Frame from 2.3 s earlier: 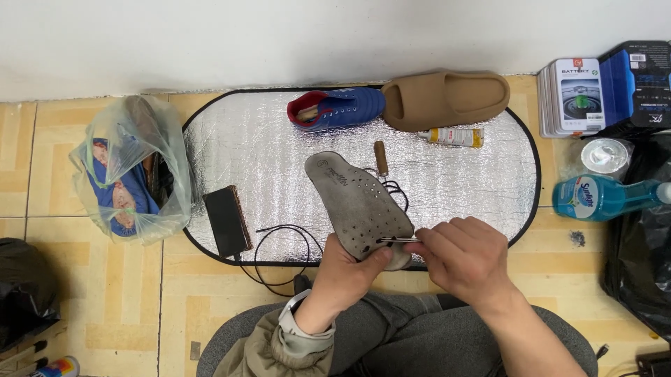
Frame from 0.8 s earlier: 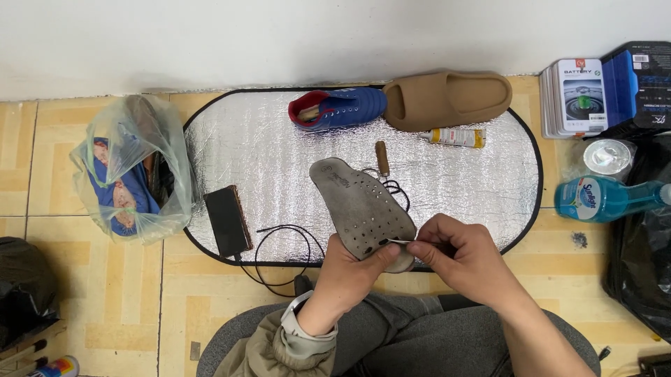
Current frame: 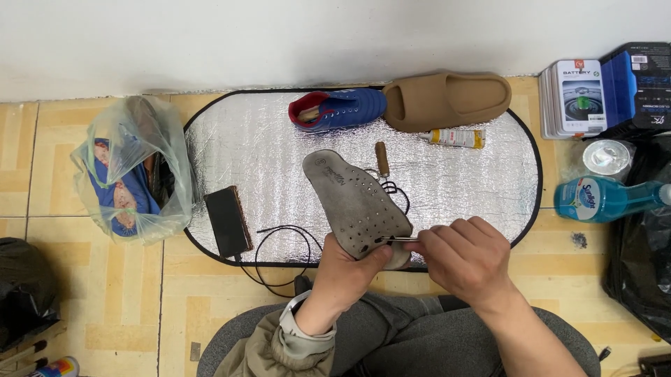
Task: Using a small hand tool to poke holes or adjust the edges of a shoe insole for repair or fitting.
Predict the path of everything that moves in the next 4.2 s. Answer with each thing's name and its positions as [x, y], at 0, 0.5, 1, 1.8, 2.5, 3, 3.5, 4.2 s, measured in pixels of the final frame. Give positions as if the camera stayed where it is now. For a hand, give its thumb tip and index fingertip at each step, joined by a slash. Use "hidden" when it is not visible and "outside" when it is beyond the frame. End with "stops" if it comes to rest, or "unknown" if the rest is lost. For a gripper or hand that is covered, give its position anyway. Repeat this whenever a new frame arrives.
black shoelace: [380, 241] [383, 242] [381, 237] [381, 237] [379, 237] [378, 241] [381, 257] [389, 258]
left hand: [391, 252]/[398, 238] [393, 256]/[399, 238] [387, 252]/[395, 230] [385, 252]/[397, 236] [389, 247]/[397, 235] [386, 249]/[394, 231] [379, 235]/[384, 227] [375, 245]/[381, 247]
right hand: [412, 233]/[424, 240] [412, 249]/[416, 251] [411, 230]/[425, 237] [411, 236]/[421, 239] [408, 238]/[415, 238] [408, 233]/[417, 236] [407, 234]/[414, 232] [413, 252]/[413, 263]

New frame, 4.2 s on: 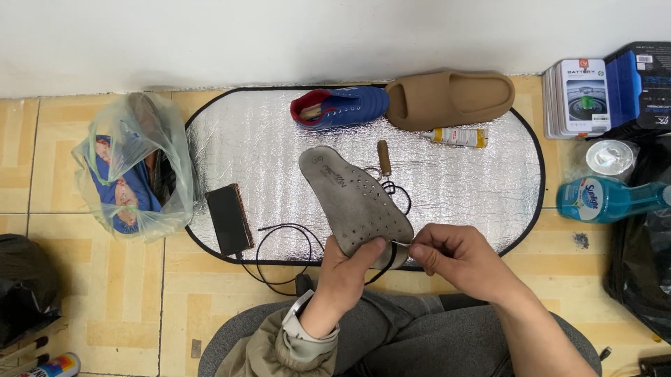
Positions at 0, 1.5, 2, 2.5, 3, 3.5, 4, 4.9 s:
gray perforated insole: [356, 204] [353, 200] [364, 219] [355, 206] [357, 216] [354, 204] [359, 217] [368, 221]
black shoelace: [391, 258] [389, 255] [384, 259] [406, 259] [405, 266] [409, 266] [411, 269] [414, 269]
left hand: [377, 244]/[383, 246] [377, 242]/[383, 249] [363, 233]/[366, 227] [378, 244]/[388, 242] [366, 236]/[378, 233] [373, 240]/[383, 239] [370, 236]/[382, 237] [367, 234]/[370, 235]
right hand: [414, 252]/[415, 262] [412, 250]/[413, 258] [415, 235]/[421, 235] [415, 253]/[415, 257] [411, 244]/[414, 243] [411, 254]/[413, 251] [409, 250]/[411, 246] [413, 242]/[418, 242]

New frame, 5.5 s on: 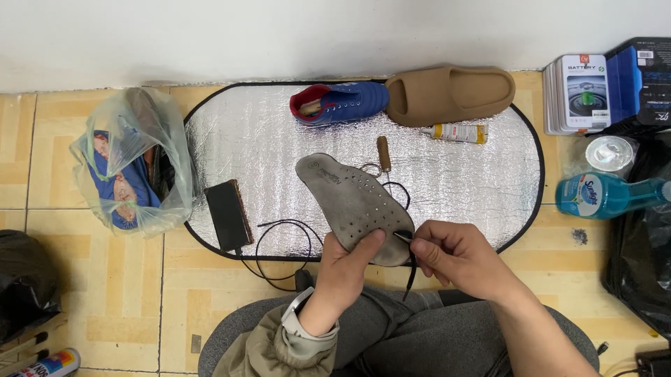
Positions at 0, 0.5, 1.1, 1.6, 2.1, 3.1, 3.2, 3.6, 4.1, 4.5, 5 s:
metal tweezers: [406, 239] [414, 250] [427, 259] [419, 247] [414, 246] [416, 247] [417, 245] [416, 244] [413, 247] [416, 246] [429, 260]
black shoelace: [412, 265] [432, 271] [403, 264] [415, 265] [396, 261] [411, 266] [431, 263] [419, 259] [418, 261] [418, 260] [397, 261]
left hand: [377, 237]/[385, 238] [378, 242]/[386, 240] [377, 241]/[387, 238] [385, 246]/[391, 254] [383, 245]/[387, 254] [380, 239]/[388, 243] [380, 240]/[386, 244] [380, 240]/[389, 247] [379, 239]/[389, 243] [378, 239]/[386, 239] [365, 233]/[375, 222]
right hand: [415, 244]/[417, 261] [425, 255]/[424, 269] [442, 264]/[437, 272] [427, 255]/[425, 258] [420, 255]/[421, 255] [425, 252]/[417, 254] [428, 249]/[418, 252] [426, 248]/[416, 254] [424, 256]/[419, 259] [426, 259]/[423, 260] [443, 266]/[442, 276]

